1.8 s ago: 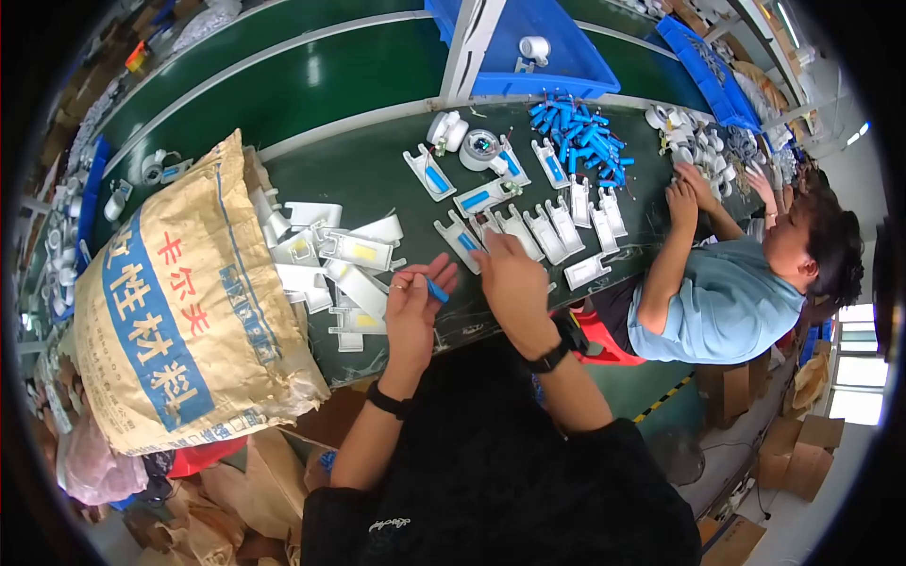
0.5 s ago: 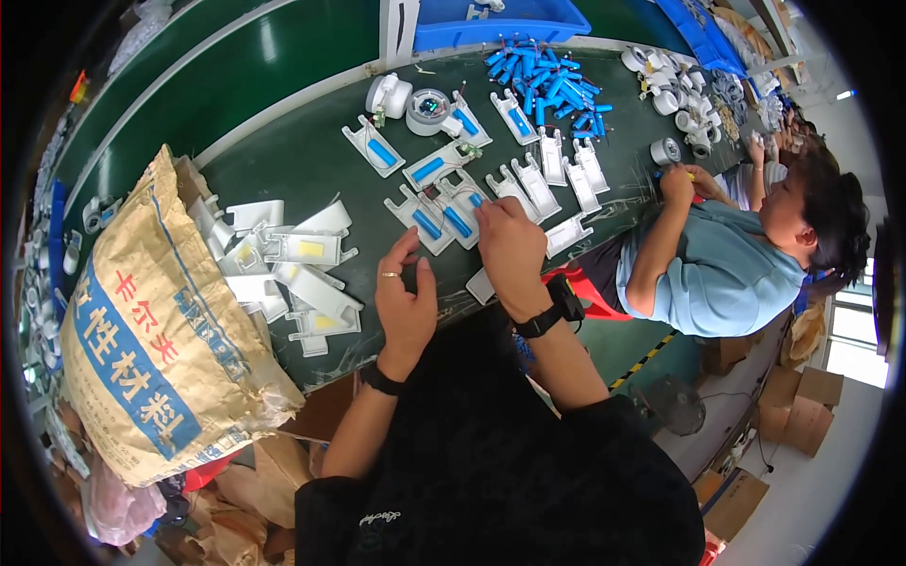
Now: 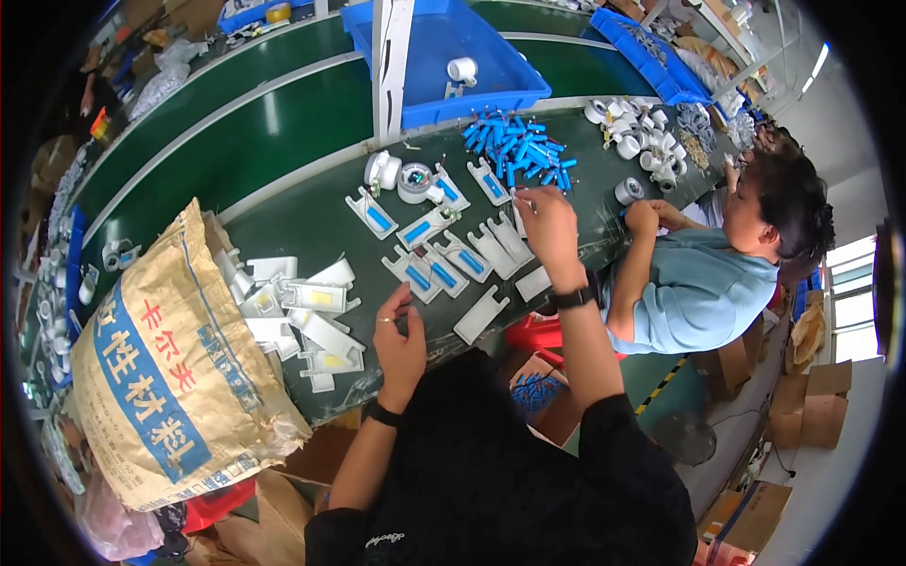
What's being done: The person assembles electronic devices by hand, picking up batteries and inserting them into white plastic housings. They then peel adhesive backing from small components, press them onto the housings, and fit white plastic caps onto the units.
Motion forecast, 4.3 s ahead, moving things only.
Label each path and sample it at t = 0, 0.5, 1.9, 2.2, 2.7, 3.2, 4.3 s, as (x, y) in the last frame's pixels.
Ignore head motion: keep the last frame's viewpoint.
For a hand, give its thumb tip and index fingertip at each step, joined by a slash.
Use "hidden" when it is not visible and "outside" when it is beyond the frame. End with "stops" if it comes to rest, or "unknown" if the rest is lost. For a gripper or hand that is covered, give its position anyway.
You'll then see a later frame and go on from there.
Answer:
blue cylindrical battery: hidden hidden (589, 221) (575, 220) (501, 251) stops
blue cylindrical battery: hidden hidden hidden hidden (420, 321) (425, 303) (512, 240)
blue cylindrical battery: hidden hidden hidden hidden (397, 328) (400, 308) (419, 321)
left hand: (413, 311)/(405, 289) (416, 315)/(408, 292) (474, 149)/(472, 149) (462, 124)/(450, 126) (414, 318)/(414, 306) (413, 302)/(420, 293) (434, 315)/(427, 294)
right hand: (520, 201)/(521, 194) (481, 136)/(469, 135) (590, 230)/(584, 216) (573, 231)/(574, 217) (506, 261)/(510, 253) (508, 259)/(516, 244) (515, 250)/(518, 249)

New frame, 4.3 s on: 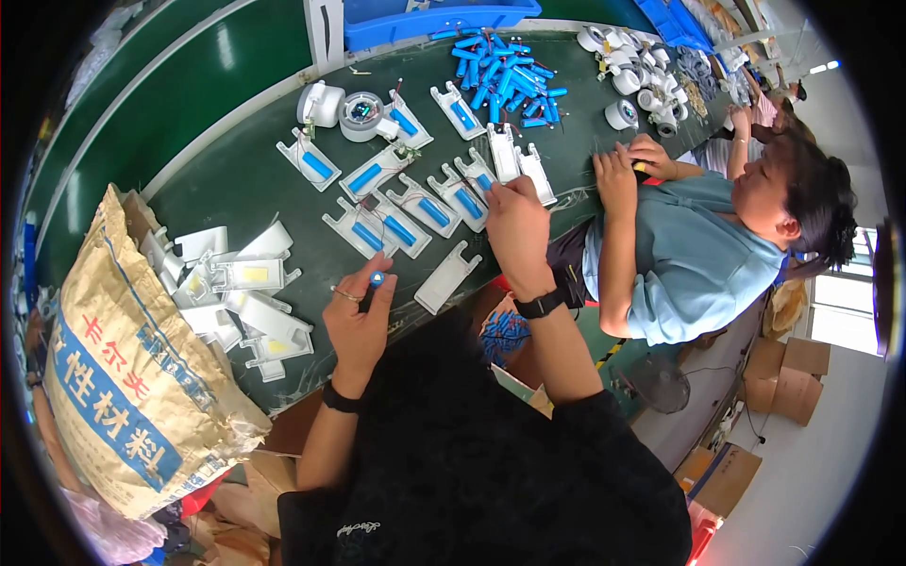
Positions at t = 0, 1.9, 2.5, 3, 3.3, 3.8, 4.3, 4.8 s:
blue cylindrical battery: (486, 184) (498, 200) stops
blue cylindrical battery: (377, 280) (508, 164) stops
blue cylindrical battery: hidden hidden (566, 122) (577, 83) (564, 36) (531, 139) (547, 206) (555, 247)
blue cylindrical battery: hidden hidden hidden hidden (514, 54) (433, 112) (478, 235) (424, 359)
left hand: (391, 280)/(381, 256) (362, 277)/(357, 256) (452, 67)/(458, 61) (450, 31)/(442, 19) (557, 80)/(522, 58) (510, 115)/(450, 122) (460, 273)/(456, 298) (448, 318)/(431, 345)
right hand: (488, 195)/(492, 193) (532, 126)/(525, 115) (564, 129)/(566, 121) (593, 91)/(588, 86) (590, 50)/(579, 45) (544, 152)/(537, 140) (518, 253)/(483, 237) (548, 262)/(549, 249)

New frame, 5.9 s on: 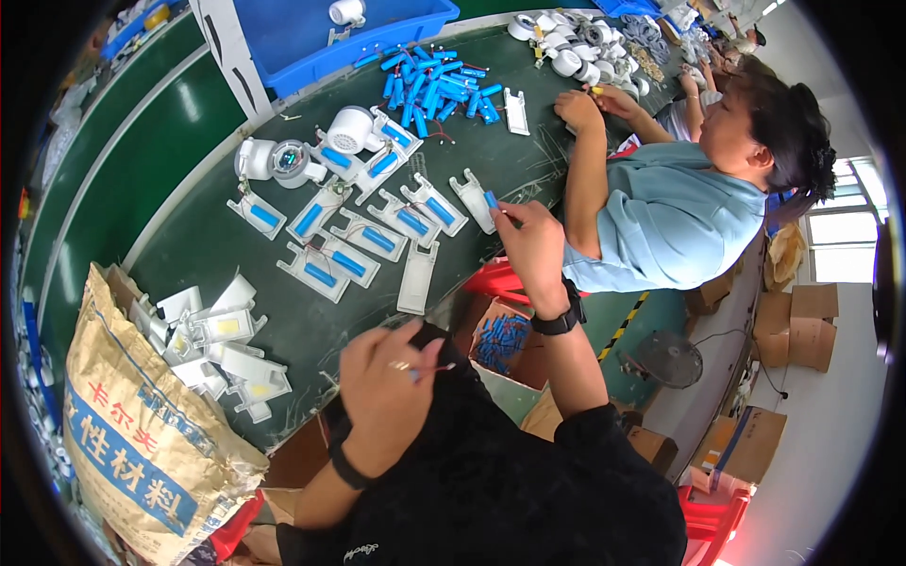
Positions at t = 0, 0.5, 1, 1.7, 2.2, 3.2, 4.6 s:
blue cylindrical battery: (415, 375) (317, 368) (397, 343) (448, 262) (442, 255) hidden hidden
white plastic housing: (418, 277) (418, 277) (418, 277) (439, 262) (435, 253) (468, 205) hidden
left hand: (433, 347)/(418, 354) (336, 346)/(333, 363) (361, 323)/(392, 289) (447, 299)/(433, 294) (438, 301)/(431, 293) (480, 219)/(423, 175) (325, 253)/(286, 223)
right hand: (499, 211)/(504, 203) (483, 212)/(489, 207) (397, 355)/(393, 329) (447, 277)/(455, 264) (444, 268)/(454, 268) (492, 207)/(495, 196) (381, 202)/(395, 211)

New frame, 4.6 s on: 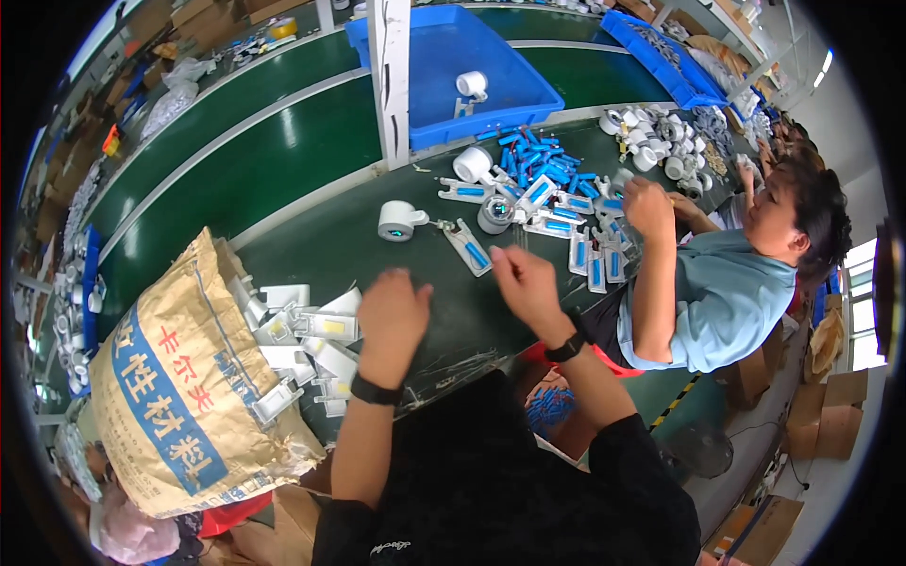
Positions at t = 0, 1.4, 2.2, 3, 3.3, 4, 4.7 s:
white mini fan with wired housing: (398, 221) (398, 221) (372, 284) (372, 290) (361, 281) stops
left hand: (430, 291)/(400, 259) (357, 484)/(344, 477) (378, 298)/(377, 257) (425, 204)/(430, 190) (418, 214)/(417, 205) (421, 215)/(420, 205) (427, 215)/(426, 206)
right hand: (487, 260)/(496, 269) (412, 404)/(391, 389) (411, 291)/(403, 271) (402, 300)/(402, 290) (402, 299)/(403, 289) stops

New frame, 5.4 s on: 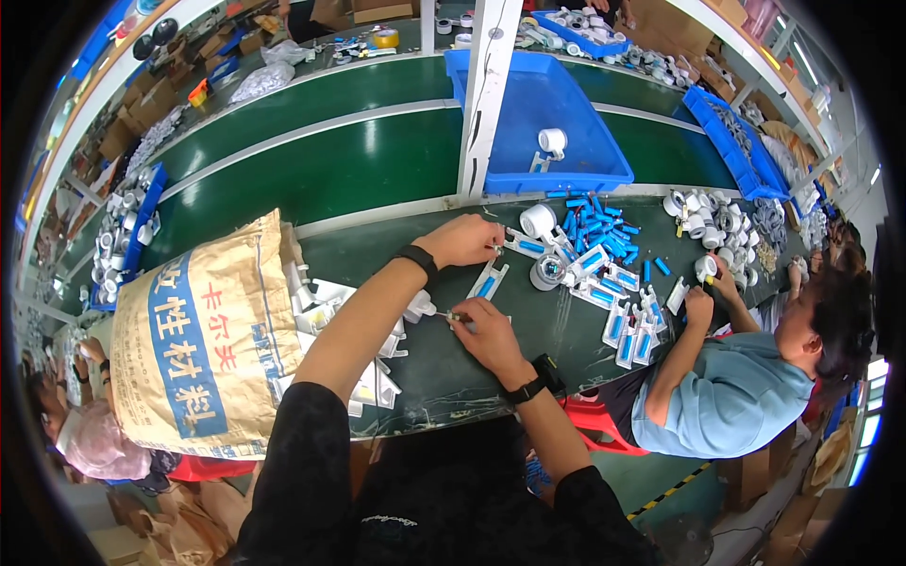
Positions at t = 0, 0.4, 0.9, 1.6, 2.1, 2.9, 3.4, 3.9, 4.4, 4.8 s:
white mini fan with wired housing: (419, 304) (352, 238) (326, 185) (290, 192) stops
white mini fan with wired housing: (549, 270) (549, 270) (549, 270) (501, 307) (502, 309) (450, 305) (436, 291) (425, 281) (397, 260) (380, 195)
white mini fan with wired housing: hidden (385, 199) (318, 154) (287, 159) stops
white mini fan with wired housing: (538, 221) (538, 221) (538, 221) (502, 219) (473, 218) (402, 259) (393, 238) (400, 237) (378, 229) (346, 193)
left hand: (492, 254)/(494, 245) (393, 176)/(389, 167) (321, 166)/(309, 151) (526, 241)/(546, 229) (459, 235)/(479, 226) (405, 265)/(412, 259) (407, 230)/(410, 228) (413, 231)/(415, 228) (392, 199)/(391, 197) (344, 158)/(343, 159)
right hand: (453, 321)/(457, 311) (367, 233)/(371, 227) (373, 221)/(373, 196) (492, 330)/(518, 296) (516, 328)/(518, 298) (485, 341)/(498, 306) (475, 307)/(484, 296) (461, 297)/(469, 286) (410, 241)/(420, 237) (377, 178)/(385, 177)

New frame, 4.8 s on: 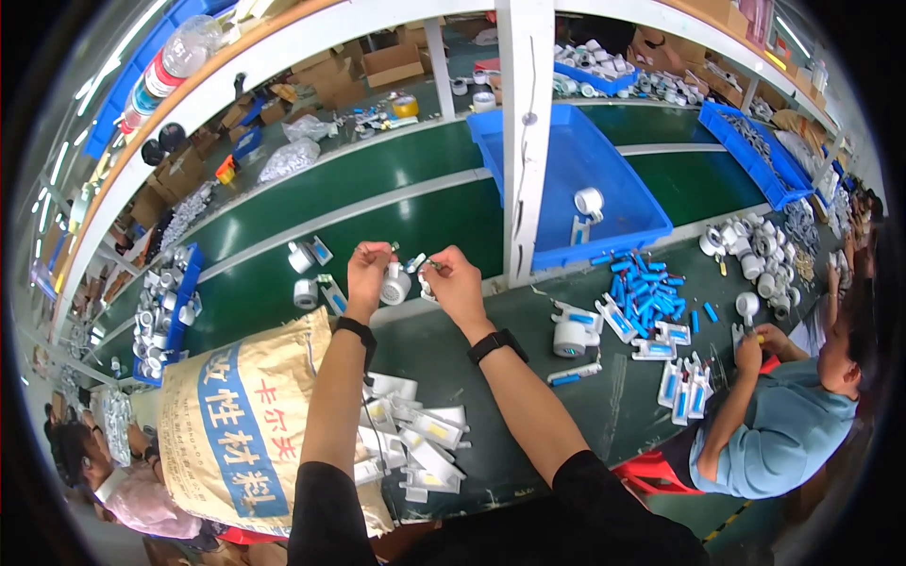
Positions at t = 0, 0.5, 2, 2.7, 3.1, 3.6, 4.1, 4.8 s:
white mini fan with wired housing: (429, 284) (414, 249) (348, 230) stops
white mini fan with wired housing: (394, 284) (374, 259) (335, 268) stops
white mini fan with wired housing: (569, 338) (569, 338) (505, 331) (449, 308) (387, 268) (406, 224) (420, 227) (406, 237)
left hand: (387, 246)/(386, 247) (362, 228)/(360, 229) (507, 342)/(492, 308) (448, 324)/(442, 278) (398, 278)/(378, 245) (416, 239)/(396, 215) (427, 238)/(411, 217) (411, 246)/(401, 227)
right hand: (424, 267)/(432, 265) (418, 239)/(423, 236) (530, 362)/(543, 340) (482, 339)/(486, 326) (436, 288)/(435, 278) (444, 247)/(445, 240) (451, 247)/(453, 239) (435, 256)/(436, 246)

